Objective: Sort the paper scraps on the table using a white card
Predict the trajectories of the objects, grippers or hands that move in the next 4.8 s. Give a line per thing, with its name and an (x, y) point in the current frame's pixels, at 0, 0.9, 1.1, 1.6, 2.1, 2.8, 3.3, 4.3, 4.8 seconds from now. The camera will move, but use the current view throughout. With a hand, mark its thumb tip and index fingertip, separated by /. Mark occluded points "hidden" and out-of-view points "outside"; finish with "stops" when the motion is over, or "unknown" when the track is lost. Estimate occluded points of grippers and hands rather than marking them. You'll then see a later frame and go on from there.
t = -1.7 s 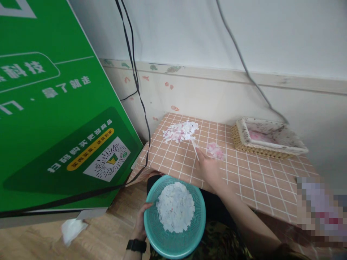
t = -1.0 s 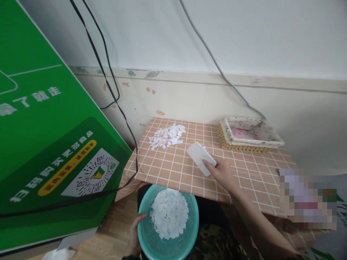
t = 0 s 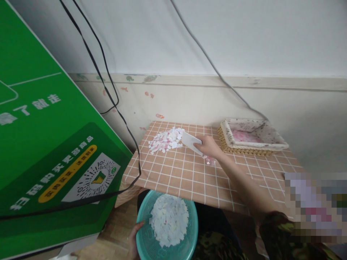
white card: (192, 143) (182, 141) (185, 143) (182, 143) (188, 148) (187, 147) (187, 153) (195, 150) (185, 144)
small clump of white paper scraps: hidden (175, 148) (175, 154) (175, 154) (175, 154) (175, 154) (177, 164) stops
right hand: (196, 144)/(193, 144) (188, 141)/(185, 142) (189, 143)/(186, 143) (189, 143)/(184, 142) (192, 146)/(188, 146) (192, 147)/(186, 146) (193, 151)/(191, 151) (198, 150)/(196, 150) (190, 143)/(189, 143)

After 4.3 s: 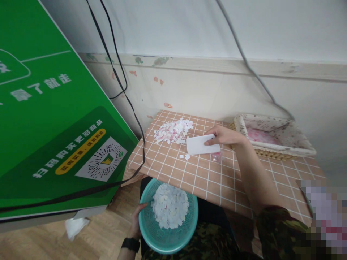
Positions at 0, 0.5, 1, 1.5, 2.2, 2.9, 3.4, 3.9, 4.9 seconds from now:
white card: (202, 145) (193, 137) (197, 136) (193, 140) (189, 139) (189, 137) (183, 142) (183, 144) (191, 169)
small clump of white paper scraps: (185, 157) (185, 157) (185, 157) (185, 157) (185, 157) (185, 157) (185, 157) (185, 157) (177, 163)
right hand: (206, 145)/(204, 144) (198, 137)/(197, 137) (200, 135)/(201, 136) (198, 139)/(196, 138) (196, 138)/(194, 138) (193, 137)/(193, 138) (188, 141)/(186, 140) (187, 144)/(186, 145) (196, 172)/(194, 170)

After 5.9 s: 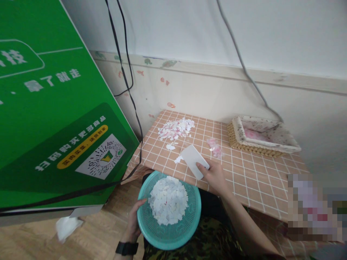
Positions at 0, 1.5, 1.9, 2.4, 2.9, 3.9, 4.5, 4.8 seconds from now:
white card: (195, 161) (184, 150) (191, 148) (182, 142) (176, 148) (190, 137) (183, 134) (191, 135)
teal plastic basket of white scraps: (169, 209) (165, 209) (165, 209) (159, 208) (159, 207) (162, 208) (164, 209) (165, 209)
left hand: (148, 200)/(151, 199) (143, 197)/(146, 197) (142, 197)/(146, 197) (138, 197)/(139, 198) (138, 196)/(139, 196) (141, 197)/(143, 197) (142, 198)/(146, 198) (143, 198)/(147, 198)
right hand: (200, 163)/(198, 165) (187, 153)/(186, 154) (193, 153)/(192, 152) (187, 147)/(184, 147) (183, 148)/(180, 149) (197, 138)/(194, 137) (191, 134)/(188, 134) (197, 134)/(194, 135)

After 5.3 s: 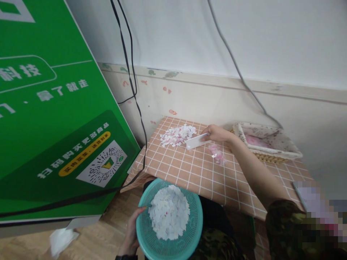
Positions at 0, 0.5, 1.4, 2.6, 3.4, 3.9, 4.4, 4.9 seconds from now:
white card: (197, 141) (187, 140) (200, 147) (199, 147) (188, 139) (192, 144) (180, 140) (178, 139)
left hand: (147, 207)/(150, 207) (150, 207)/(153, 208) stops
right hand: (203, 140)/(199, 140) (193, 141)/(191, 141) (207, 149)/(207, 150) (204, 149)/(202, 150) (197, 140)/(194, 139) (198, 144)/(196, 144) (187, 140)/(187, 141) (187, 138)/(186, 139)

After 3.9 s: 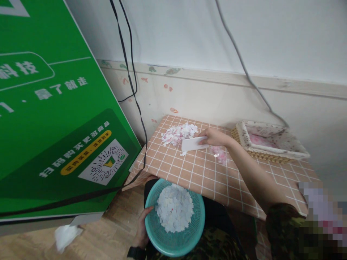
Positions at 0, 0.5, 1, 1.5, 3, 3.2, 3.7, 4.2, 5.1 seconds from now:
white card: (194, 144) (181, 139) (179, 138) (181, 139) (181, 138) (180, 137) (181, 138) stops
right hand: (200, 143)/(198, 143) (189, 139)/(189, 140) (189, 137)/(188, 138) (190, 137)/(190, 138) (192, 137)/(191, 138) (191, 135)/(191, 136) (191, 137)/(190, 138) (189, 137)/(189, 137) (186, 140)/(186, 139)

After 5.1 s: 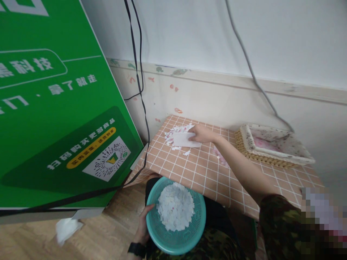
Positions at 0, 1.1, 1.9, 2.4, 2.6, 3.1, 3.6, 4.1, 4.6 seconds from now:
white card: (185, 139) (185, 137) (186, 140) (184, 143) (186, 142) (188, 142) (184, 144) (189, 145) (193, 142)
right hand: (190, 139)/(190, 139) (194, 137)/(193, 138) (195, 139)/(195, 141) (192, 142)/(193, 144) (194, 143)/(195, 144) (196, 142)/(197, 142) (192, 144)/(194, 145) (195, 145)/(197, 145) (198, 142)/(201, 143)

